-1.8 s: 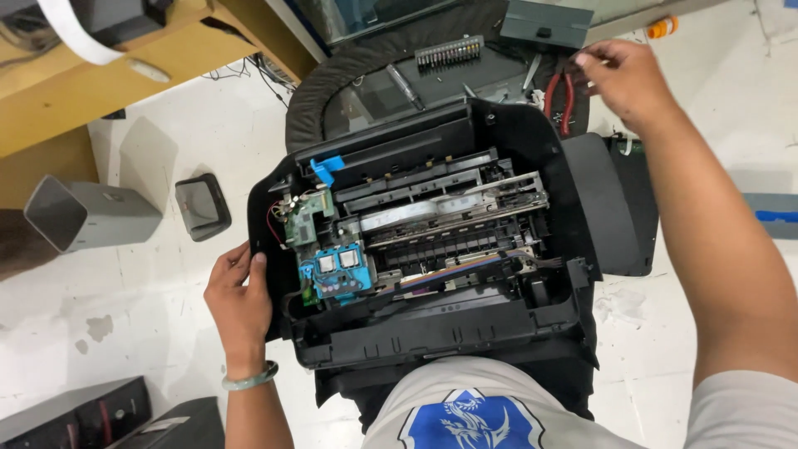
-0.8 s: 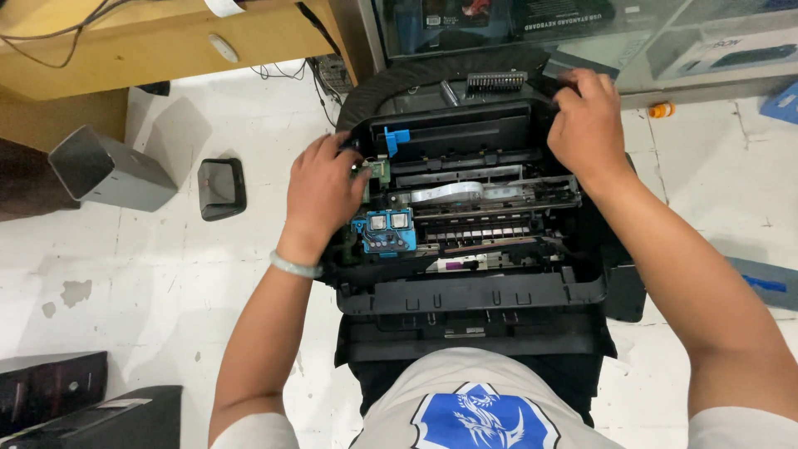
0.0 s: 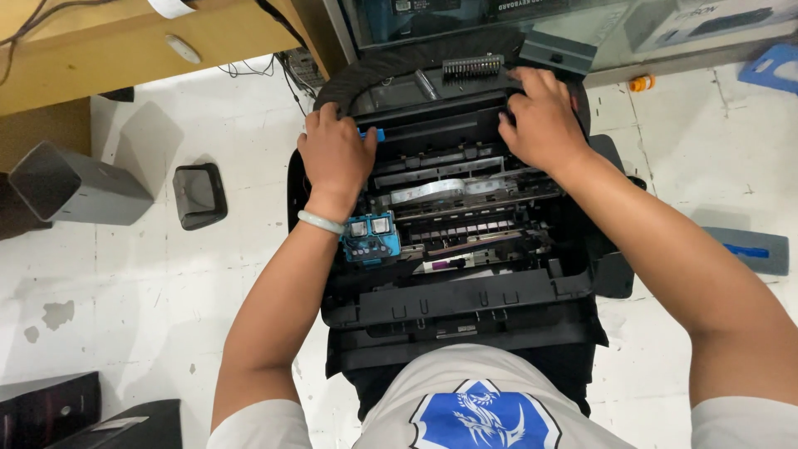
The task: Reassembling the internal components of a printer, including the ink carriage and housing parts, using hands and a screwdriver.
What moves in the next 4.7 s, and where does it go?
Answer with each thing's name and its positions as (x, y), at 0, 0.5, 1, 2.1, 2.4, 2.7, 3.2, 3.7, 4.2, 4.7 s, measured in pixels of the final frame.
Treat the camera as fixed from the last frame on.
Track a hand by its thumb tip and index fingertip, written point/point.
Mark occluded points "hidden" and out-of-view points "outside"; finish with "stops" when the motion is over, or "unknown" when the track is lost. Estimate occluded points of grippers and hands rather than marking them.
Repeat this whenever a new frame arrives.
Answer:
left hand: (374, 131)/(348, 137) (371, 133)/(352, 135) (373, 132)/(355, 142) (373, 130)/(354, 140) (372, 122)/(352, 138) (366, 120)/(351, 135) (364, 124)/(351, 136) (364, 123)/(351, 137) (334, 118)/(327, 116) (322, 222)/(284, 179)
right hand: (501, 118)/(516, 115) (500, 108)/(517, 104) (503, 109)/(513, 101) (505, 106)/(518, 108) (505, 104)/(512, 87) (503, 106)/(513, 102) (469, 193)/(449, 184) (471, 195)/(459, 186) (479, 155)/(461, 143) (469, 168)/(464, 162)

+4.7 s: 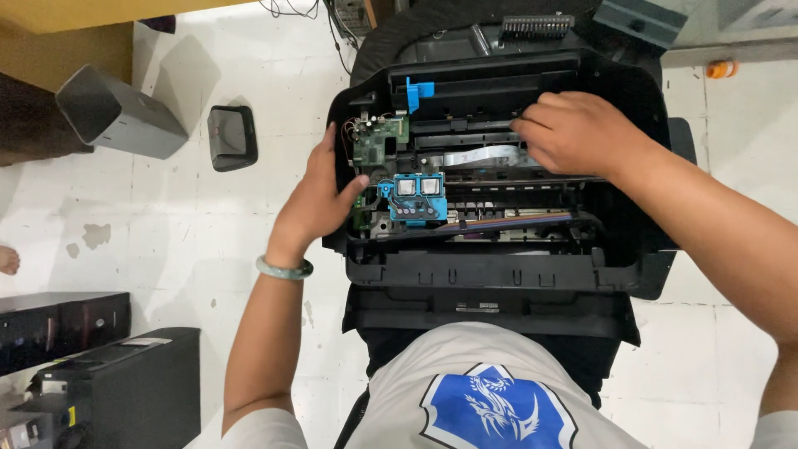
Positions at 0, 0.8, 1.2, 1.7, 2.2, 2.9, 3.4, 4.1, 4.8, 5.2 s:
blue ink carriage: (418, 197) (418, 197) (418, 197) (418, 197) (418, 197) (413, 193) (478, 196) (534, 197) (536, 195) (488, 196)
white flat ribbon cable: (481, 155) (456, 160) (479, 157) (486, 155) (480, 150) (507, 149) stops
left hand: (361, 173)/(327, 123) (415, 173)/(412, 161) (418, 165)/(418, 161) (418, 161)/(428, 157) (388, 146)/(398, 136) (382, 210)/(380, 190) (353, 202)/(334, 164) (346, 206)/(342, 172) (342, 213)/(346, 171) (338, 213)/(343, 165)
right hand: (525, 135)/(520, 128) (468, 161)/(470, 157) (494, 132)/(488, 131) (517, 162)/(528, 157) (511, 154)/(513, 143) (439, 227)/(428, 179) (508, 227)/(497, 179) (564, 230)/(548, 170) (562, 226)/(546, 170) (511, 224)/(498, 176)

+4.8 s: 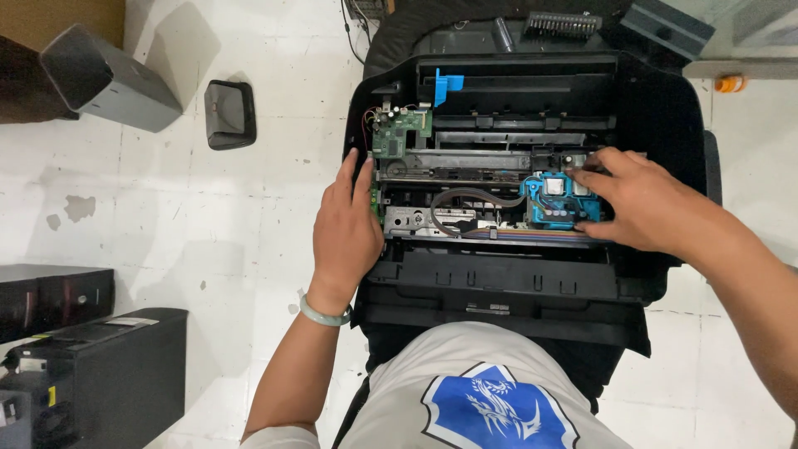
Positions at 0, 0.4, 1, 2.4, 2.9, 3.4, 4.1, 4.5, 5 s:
blue ink carriage: (562, 200) (513, 197) (481, 196) (471, 195) (479, 194) stops
left hand: (361, 205)/(370, 162) (358, 204)/(368, 155) (362, 204)/(372, 157) (434, 225)/(439, 227) (442, 219)/(448, 216) (459, 224)/(465, 218) (418, 223)/(428, 216) (419, 222)/(429, 213) (414, 252)/(422, 236)
right hand: (583, 232)/(571, 173) (532, 227)/(522, 177) (497, 220)/(492, 178) (488, 218)/(479, 173) (520, 201)/(515, 179) (609, 239)/(598, 222) (618, 239)/(604, 223) (616, 243)/(603, 219) (619, 254)/(597, 237)

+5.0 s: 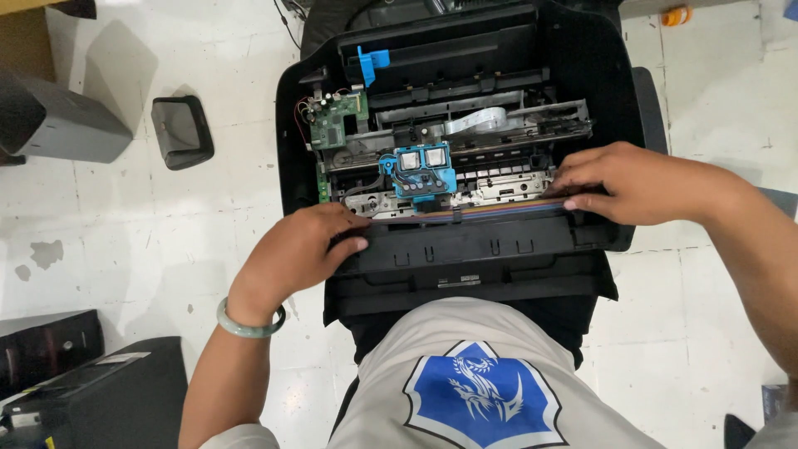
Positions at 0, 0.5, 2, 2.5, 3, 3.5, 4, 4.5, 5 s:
blue ink carriage: (423, 171) (423, 171) (490, 163) (513, 161) (506, 161) (387, 182) (366, 186) (530, 158) (540, 158)
left hand: (363, 240)/(371, 222) (410, 276)/(387, 228) (426, 243)/(415, 222) (443, 253)/(416, 227) (433, 240)/(416, 225) (428, 239)/(414, 228) (430, 240)/(413, 231) (441, 247)/(414, 231) (449, 240)/(412, 234)
right hand: (567, 207)/(546, 193) (560, 222)/(549, 203) (514, 193)/(502, 142) (538, 194)/(507, 136) (523, 188)/(496, 145) (401, 203)/(374, 165) (386, 204)/(355, 165) (560, 182)/(518, 133) (569, 178)/(538, 129)

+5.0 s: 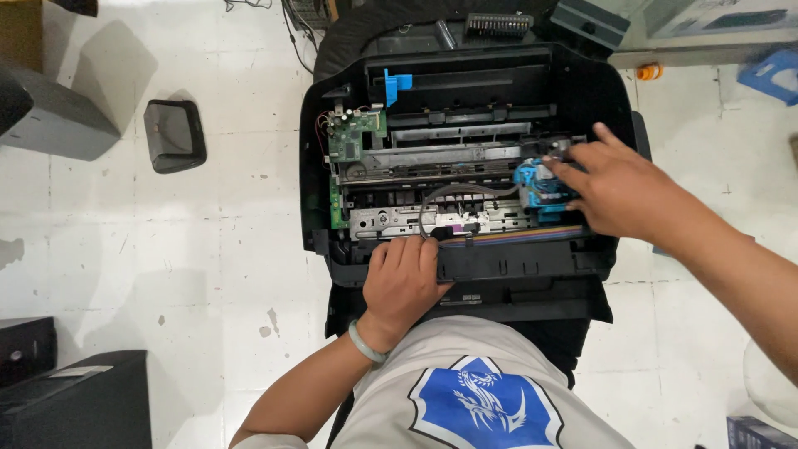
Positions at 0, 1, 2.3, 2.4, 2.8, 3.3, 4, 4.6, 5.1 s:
black open printer: (471, 182) (480, 177) (491, 187) (485, 182) (458, 178) (443, 187) (442, 177) (440, 163) (449, 159)
blue ink carriage: (549, 185) (387, 179) stops
black guide strip with colored ink tubes: (474, 241) (466, 234) (437, 191) stops
left hand: (465, 256)/(430, 249) (442, 270)/(431, 238) (316, 201)/(316, 196) (312, 202)/(309, 197) (291, 202)/(291, 208) (299, 196)/(291, 201) (305, 165)/(295, 165) (301, 162)/(292, 163) (338, 156)/(312, 152)
right hand: (573, 205)/(547, 158) (459, 193)/(449, 161) (638, 220)/(639, 187) (629, 210)/(628, 180) (592, 184)/(585, 163) (565, 176)/(561, 162) (558, 170)/(554, 157) (565, 263)/(565, 201) (542, 244)/(578, 187)

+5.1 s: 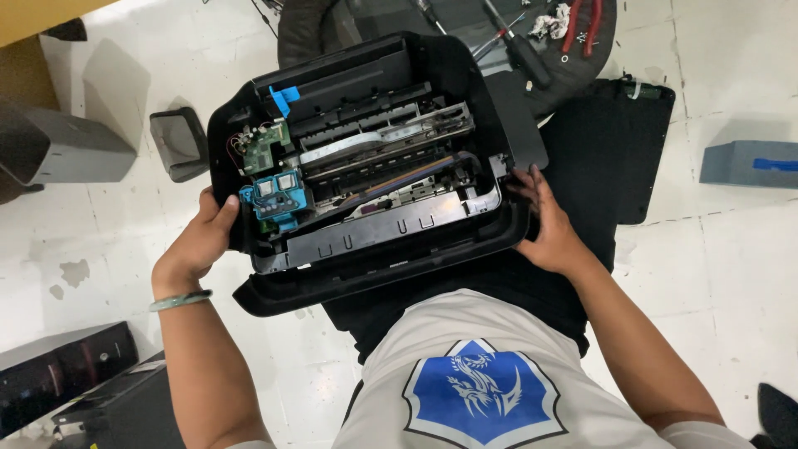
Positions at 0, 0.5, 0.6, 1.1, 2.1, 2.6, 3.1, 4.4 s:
black open printer: (370, 165) (371, 170) (372, 169) (374, 170) (413, 164) (420, 191) (442, 179) (445, 162)
left hand: (237, 192)/(223, 185) (234, 207)/(219, 190) (233, 206)/(219, 190) (232, 207)/(218, 190) (255, 228)/(236, 190) (244, 236)/(235, 222) (466, 270)/(475, 222) (472, 268)/(469, 237)
right hand: (502, 237)/(534, 168) (502, 240)/(511, 174) (507, 233)/(511, 173) (520, 125)/(507, 121) (578, 189)/(589, 149) (567, 176)/(566, 139) (651, 60)/(636, 54) (577, 48)/(586, 32)

